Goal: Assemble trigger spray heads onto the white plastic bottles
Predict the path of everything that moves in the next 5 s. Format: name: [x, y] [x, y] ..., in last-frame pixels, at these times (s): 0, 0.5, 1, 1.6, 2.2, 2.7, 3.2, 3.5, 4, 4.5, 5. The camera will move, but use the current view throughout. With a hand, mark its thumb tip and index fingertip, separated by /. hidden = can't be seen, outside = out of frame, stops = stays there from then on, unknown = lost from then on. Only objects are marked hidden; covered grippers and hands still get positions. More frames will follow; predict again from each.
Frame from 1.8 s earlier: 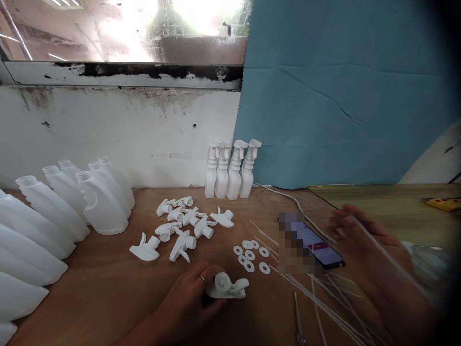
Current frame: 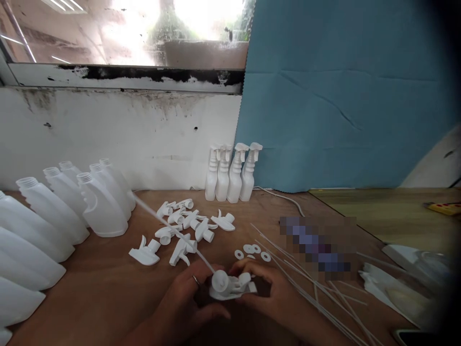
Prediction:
white trigger spray head: [232, 286] [299, 239] [305, 239] [320, 240] [278, 251] [279, 259] [282, 262] [284, 262] [287, 265] [313, 268] [315, 267]
white plastic bottle: [103, 207] [101, 204] [127, 208] [169, 227] [207, 252] [211, 260] [214, 264] [216, 266] [217, 271] [238, 290] [242, 292]
thin translucent dip tube: [173, 229] [265, 208] [249, 231] [257, 226] hidden hidden hidden hidden hidden hidden hidden
left hand: [226, 309]/[220, 268] [123, 205]/[75, 193] [141, 219]/[112, 202] [161, 236]/[163, 217] [192, 264]/[210, 240] [199, 274]/[217, 248] [201, 279]/[219, 251] [201, 279]/[219, 252] [203, 279]/[219, 259] [211, 304]/[232, 264] [225, 315]/[234, 265]
right hand: [238, 294]/[239, 283] [295, 240]/[305, 240] [311, 231]/[304, 226] [324, 232]/[323, 233] [277, 256]/[273, 236] [265, 266]/[268, 246] [265, 262]/[268, 248] [266, 263]/[269, 247] [267, 263]/[270, 249] [288, 280]/[273, 253] [294, 274]/[273, 258]

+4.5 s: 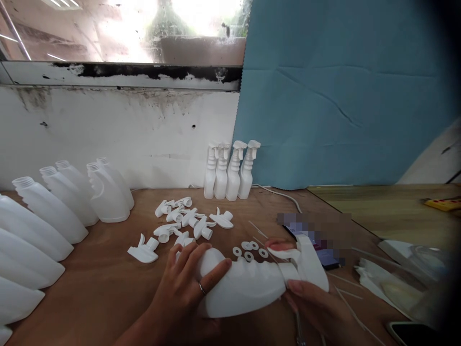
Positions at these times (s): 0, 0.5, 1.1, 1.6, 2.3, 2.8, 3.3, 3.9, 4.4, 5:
white trigger spray head: [306, 263] [308, 262] [210, 139] [201, 148] stops
white trigger spray head: [222, 219] [222, 219] [222, 219] [222, 219] [226, 220] [230, 264] [231, 292] [226, 292] [225, 290] [230, 294]
white plastic bottle: [234, 286] [238, 288] [203, 191] [198, 178] [201, 181] stops
white ring gasket: [248, 268] [248, 268] [248, 268] [248, 269] [251, 271] [250, 267] [231, 286] [226, 285] [223, 283] [227, 289]
slim metal scissors: [299, 329] [299, 329] [299, 329] hidden hidden hidden hidden hidden hidden [274, 272]
left hand: [209, 301]/[230, 261] [223, 312]/[232, 262] [195, 201]/[189, 188] [197, 180]/[192, 178] [227, 215]/[221, 209] [225, 269]/[226, 269] [220, 301]/[225, 297] [223, 303]/[228, 292] [221, 304]/[230, 288] [220, 302]/[225, 297]
right hand: [285, 276]/[270, 250] [290, 271]/[270, 254] [275, 246]/[268, 231] [257, 275]/[241, 268] [254, 271]/[243, 266] [256, 269]/[247, 269] [249, 296]/[227, 291] [235, 300]/[223, 290] [235, 299]/[223, 287] [259, 261]/[249, 251]

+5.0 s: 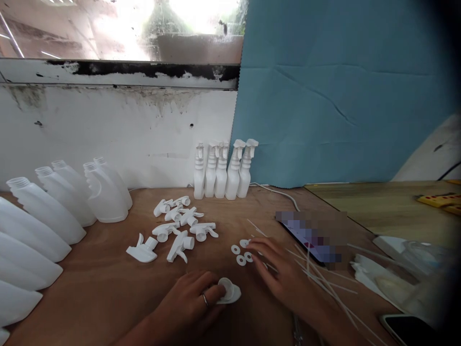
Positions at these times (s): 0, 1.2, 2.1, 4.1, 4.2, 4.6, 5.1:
white trigger spray head: [228, 291] [229, 292] [227, 292] [329, 233] [328, 230] [322, 219] [323, 221]
white plastic bottle: [106, 194] [106, 194] [106, 194] [105, 190] [104, 190] [158, 187] [171, 205]
thin translucent dip tube: hidden hidden [264, 238] [259, 228] [258, 222] [254, 203] [256, 202]
slim metal scissors: [272, 269] [294, 324] stops
left hand: [219, 300]/[224, 294] [220, 301]/[224, 293] [219, 306]/[228, 276] [129, 188]/[88, 175] [128, 190]/[84, 180] [158, 202]/[152, 175] [168, 217]/[182, 192]
right hand: [257, 258]/[247, 249] [341, 215]/[350, 204] [234, 270]/[231, 273] [303, 238]/[308, 226] unknown

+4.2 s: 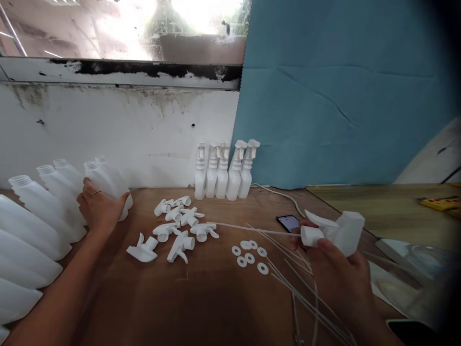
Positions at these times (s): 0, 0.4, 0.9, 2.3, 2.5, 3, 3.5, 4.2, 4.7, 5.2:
white trigger spray head: [331, 232] [325, 221] [327, 223] [270, 256] [269, 257] [271, 259] [272, 257] [296, 258] [289, 255] [292, 260]
white plastic bottle: [105, 189] [159, 187] [172, 205] [209, 266] [210, 266] [213, 270] [216, 274] [232, 300] [230, 292] [232, 296]
thin translucent dip tube: [259, 223] [255, 204] [258, 203] hidden hidden hidden hidden hidden hidden hidden
left hand: [129, 189]/[86, 179] [159, 201]/[153, 175] [169, 216]/[183, 192] [207, 296]/[231, 252] [207, 299]/[230, 254] [208, 303]/[231, 256] [214, 309]/[230, 259] [230, 336]/[247, 268] [222, 329]/[243, 263] [230, 327]/[243, 268]

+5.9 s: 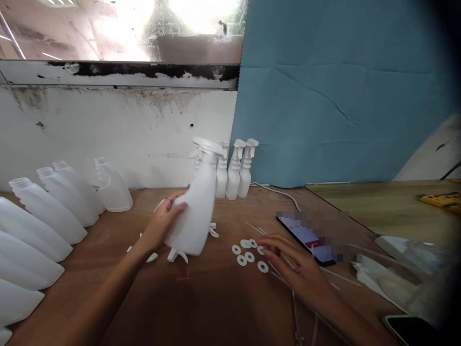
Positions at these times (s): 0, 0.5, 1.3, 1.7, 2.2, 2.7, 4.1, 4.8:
white trigger spray head: [207, 149] [173, 142] [186, 152] stops
white trigger spray head: [212, 230] [212, 230] [212, 230] [212, 230] [213, 241] [228, 291] [226, 292] [223, 284]
white plastic bottle: [194, 211] [180, 174] [186, 180] stops
white ring gasket: [242, 260] [241, 260] [241, 260] [241, 264] [247, 278] [240, 271] [223, 288] [217, 284]
slim metal scissors: [296, 321] hidden hidden hidden hidden hidden hidden [279, 270]
left hand: [187, 203]/[186, 194] [182, 175]/[175, 170] [192, 184]/[183, 180] [190, 187]/[184, 181] [210, 253]/[217, 244] [228, 307]/[227, 283] [221, 309]/[225, 298] [209, 293]/[218, 284]
right hand: [266, 250]/[256, 240] [253, 272]/[237, 260] [252, 272]/[236, 262] [252, 274]/[237, 267] [252, 279]/[243, 281] [250, 279]/[234, 266] [239, 305]/[221, 295] [261, 260]/[252, 256]

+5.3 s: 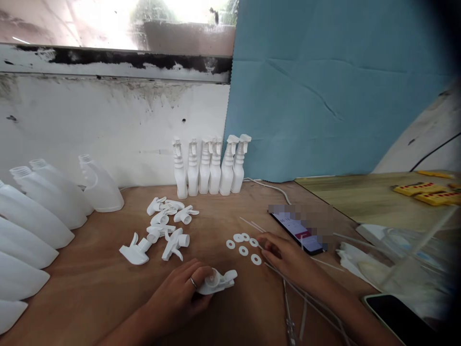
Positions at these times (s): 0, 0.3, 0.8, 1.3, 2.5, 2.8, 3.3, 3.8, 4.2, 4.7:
white trigger spray head: [218, 282] [217, 282] [216, 279] [213, 281] [259, 249] [273, 234] [284, 225] [314, 223] [303, 224] [247, 264]
white plastic bottle: [102, 186] [102, 186] [102, 186] [102, 186] [102, 186] [101, 184] [134, 186] [158, 257] [166, 270] [182, 287]
thin translucent dip tube: [303, 293] [304, 281] [263, 195] [226, 217] [228, 213] [219, 211] [231, 217] [255, 235] [258, 242] hidden
left hand: [205, 290]/[214, 277] [207, 288]/[209, 287] [202, 291]/[215, 267] [204, 294]/[219, 266] [162, 212]/[156, 197] [121, 181]/[74, 172] [142, 203]/[120, 179] [154, 274]/[170, 250] [157, 288]/[182, 263] [174, 306]/[202, 280]
right hand: [264, 248]/[255, 241] [294, 221]/[284, 219] [239, 232]/[237, 240] [212, 263]/[218, 273] [247, 254]/[258, 253] [269, 237]/[269, 229] [290, 225]/[285, 222] [320, 221]/[323, 229] [304, 224]/[303, 228] [248, 274]/[243, 252]

